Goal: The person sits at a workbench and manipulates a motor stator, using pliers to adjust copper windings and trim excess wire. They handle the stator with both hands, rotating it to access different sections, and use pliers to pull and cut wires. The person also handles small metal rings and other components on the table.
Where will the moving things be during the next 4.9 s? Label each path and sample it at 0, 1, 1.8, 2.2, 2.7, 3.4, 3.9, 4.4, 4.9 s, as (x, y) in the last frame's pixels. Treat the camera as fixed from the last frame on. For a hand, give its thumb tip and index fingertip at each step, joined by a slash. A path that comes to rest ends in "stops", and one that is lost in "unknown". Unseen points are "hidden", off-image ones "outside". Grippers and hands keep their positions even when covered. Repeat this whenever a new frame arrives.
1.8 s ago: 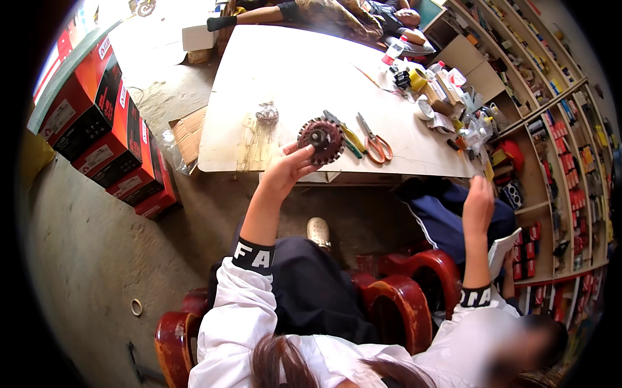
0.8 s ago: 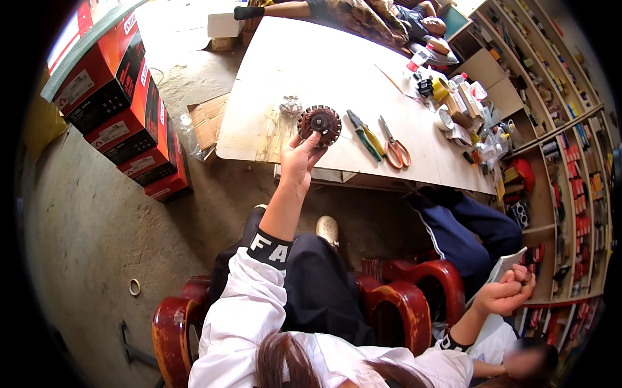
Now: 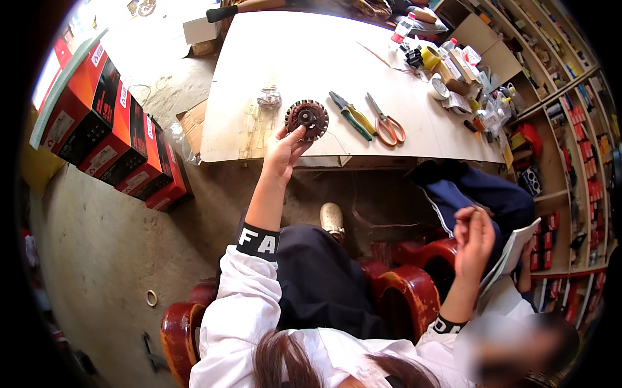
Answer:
copper-wound motor stator: (306, 120) (385, 183) (387, 187) (385, 184) (376, 174) (381, 179) (375, 178) (380, 180) (384, 190)
coiled bundle of copper wire: (472, 213) (405, 192) (409, 173) (404, 174) (395, 180) (408, 168) (394, 192) (402, 180) (410, 178)
left hand: (302, 128)/(301, 122) (375, 183)/(380, 186) (378, 183)/(385, 189) (377, 182)/(382, 186) (372, 177)/(373, 174) (375, 181)/(377, 180) (369, 181)/(371, 179) (377, 182)/(376, 175) (373, 180)/(382, 188)
right hand: (478, 211)/(465, 209) (397, 202)/(406, 196) (402, 183)/(408, 175) (397, 184)/(405, 178) (394, 191)/(395, 184) (404, 173)/(408, 171) (390, 195)/(394, 194) (401, 179)/(396, 184) (409, 183)/(411, 181)

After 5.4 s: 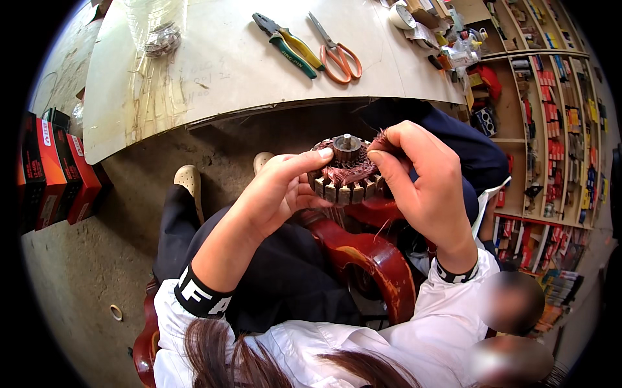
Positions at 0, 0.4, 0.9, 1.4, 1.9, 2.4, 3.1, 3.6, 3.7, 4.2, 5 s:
copper-wound motor stator: (347, 170) (344, 178) (344, 176) (343, 169) (338, 163) (329, 150) (315, 149) (263, 96) (249, 87) (231, 74) (232, 87)
coiled bundle of copper wire: (383, 140) (358, 131) (356, 120) (377, 120) (379, 118) (384, 135) (379, 138) (323, 111) (314, 102) (359, 112) (373, 159)
left hand: (324, 151)/(338, 157) (325, 152)/(343, 164) (322, 151)/(341, 167) (319, 145)/(333, 158) (315, 141)/(332, 149) (311, 137)/(326, 143) (312, 141)/(313, 144) (266, 93)/(257, 90) (251, 85)/(246, 82) (223, 75)/(221, 73) (211, 82)/(190, 68)
right hand: (378, 157)/(387, 149) (358, 146)/(365, 137) (356, 138)/(360, 129) (372, 131)/(380, 124) (371, 131)/(381, 124) (382, 143)/(391, 140) (374, 144)/(385, 143) (315, 118)/(317, 121) (304, 105)/(303, 108) (382, 123)/(352, 94) (377, 170)/(365, 157)

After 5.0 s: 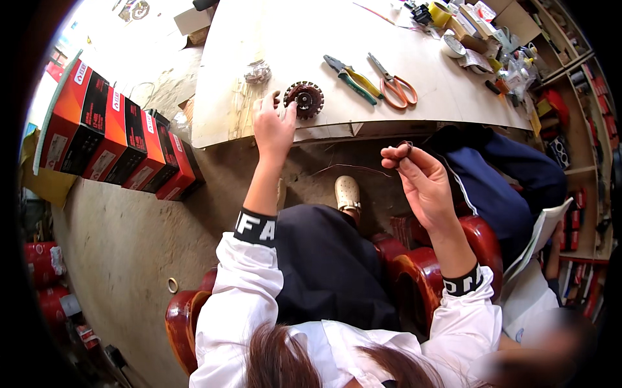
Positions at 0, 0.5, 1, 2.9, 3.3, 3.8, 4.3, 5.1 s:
copper-wound motor stator: (303, 100) (303, 100) (303, 100) (303, 100) (303, 100) (303, 100) (303, 100) (248, 158)
coiled bundle of copper wire: (402, 151) (433, 175) (378, 190) (380, 173) (385, 168) (371, 168) (326, 154) (224, 234)
left hand: (295, 103)/(280, 93) (359, 177)/(358, 192) (362, 149)/(371, 161) (363, 142)/(366, 136) (383, 172)/(383, 176) (380, 172)/(383, 168) (339, 160)/(339, 158) (234, 239)/(239, 224)
right hand: (406, 161)/(395, 150) (446, 187)/(430, 187) (388, 195)/(377, 192) (387, 157)/(380, 175) (396, 152)/(380, 166) (383, 171)/(369, 170) (366, 143)/(382, 109) (255, 181)/(267, 130)

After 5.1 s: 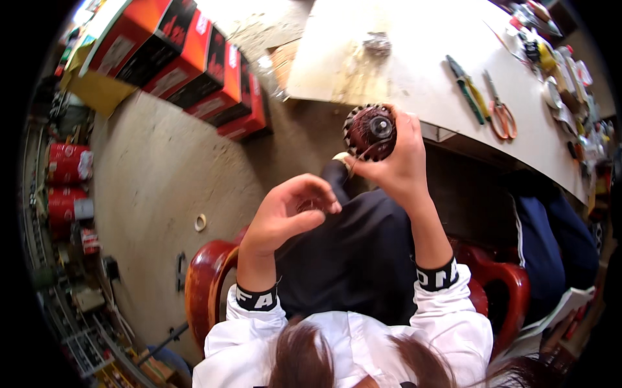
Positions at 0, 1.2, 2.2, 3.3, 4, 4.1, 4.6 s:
copper-wound motor stator: (370, 133) (210, 306) (228, 300) (226, 296) (231, 297) (232, 291) (231, 241)
coiled bundle of copper wire: (309, 206) hidden (285, 348) (298, 343) (267, 238) (254, 236) (259, 193)
left hand: (322, 216)/(329, 199) (192, 297)/(232, 277) (197, 285)/(243, 273) (200, 283)/(240, 272) (207, 282)/(239, 269) (206, 279)/(239, 266) (196, 232)/(223, 220)
right hand: (355, 157)/(388, 109) (234, 316)/(228, 307) (246, 292)/(249, 292) (259, 276)/(261, 288) (265, 255)/(265, 282) (267, 250)/(262, 276) (439, 110)/(449, 107)

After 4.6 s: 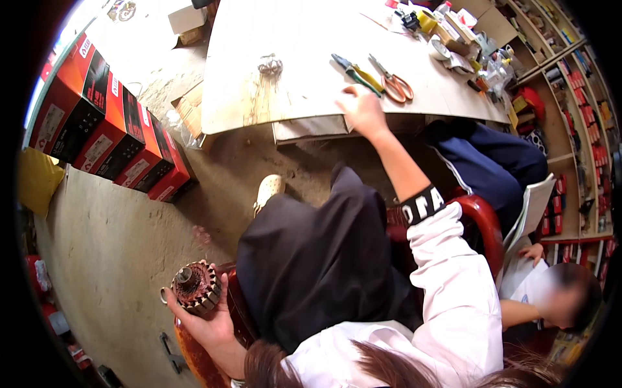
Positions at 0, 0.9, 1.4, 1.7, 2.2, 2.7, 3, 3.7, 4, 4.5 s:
copper-wound motor stator: (196, 287) (182, 312) (185, 340) (185, 346) (170, 347) (160, 352) (165, 352) (153, 356) (150, 352) (147, 357)
coiled bundle of copper wire: (201, 236) (227, 255) (209, 288) (203, 299) (190, 295) (199, 298) (211, 318) (175, 297) (186, 299) (177, 306)
green and yellow pliers: (357, 74) (252, 187) (238, 312) (239, 319) (222, 320) (215, 330) (222, 331) (203, 326) (207, 336) (198, 330)
left hand: (162, 295)/(181, 275) (147, 312)/(172, 295) (156, 332)/(177, 323) (166, 336)/(177, 323) (179, 349)/(153, 322) (144, 351)/(145, 329) (145, 349)/(152, 328) (141, 357)/(139, 331) (131, 349)/(135, 328) (163, 368)/(118, 326)
right hand: (327, 101)/(335, 95) (294, 209)/(281, 206) (277, 317)/(274, 301) (277, 319)/(274, 304) (260, 316)/(258, 305) (255, 330)/(253, 316) (262, 335)/(256, 320) (231, 316)/(221, 309) (243, 340)/(227, 344) (228, 322)/(212, 319)

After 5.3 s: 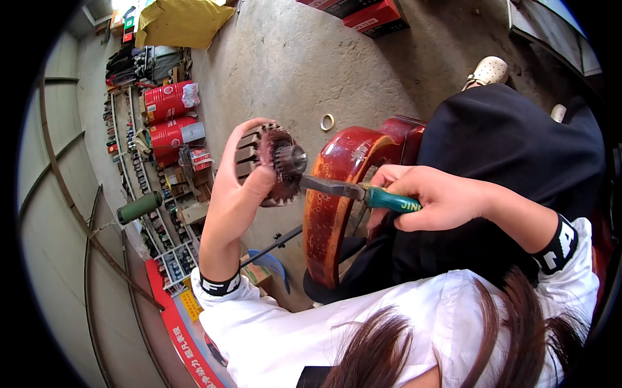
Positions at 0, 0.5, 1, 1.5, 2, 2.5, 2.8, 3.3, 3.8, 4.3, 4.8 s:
copper-wound motor stator: (270, 164) (285, 156) (301, 148) (312, 147) (324, 164) (320, 168) (318, 163) (321, 160) (316, 163) (310, 171) (312, 176)
coiled bundle of copper wire: hidden hidden hidden hidden (420, 155) (395, 158) (383, 187) (380, 187) (377, 187) (374, 188) (368, 192)
green and yellow pliers: (363, 193) (375, 180) (384, 168) (392, 162) (405, 184) (398, 187) (397, 182) (397, 183) (410, 191) (414, 185) (415, 189)
left hand: (270, 164)/(269, 123) (276, 131)/(296, 127) (282, 109)/(313, 131) (298, 109)/(325, 128) (317, 182)/(332, 132) (291, 163)/(324, 141) (296, 154)/(325, 138) (302, 145)/(331, 137) (284, 148)/(325, 141) (283, 162)/(313, 146) (278, 170)/(315, 148)
right hand: (407, 224)/(379, 227) (418, 204)/(399, 207) (423, 200)/(402, 198) (430, 192)/(418, 185) (439, 209)/(436, 199) (430, 215)/(429, 205) (419, 208)/(431, 182) (411, 208)/(417, 196) (422, 219)/(422, 203) (424, 215)/(425, 203) (426, 220)/(426, 208)

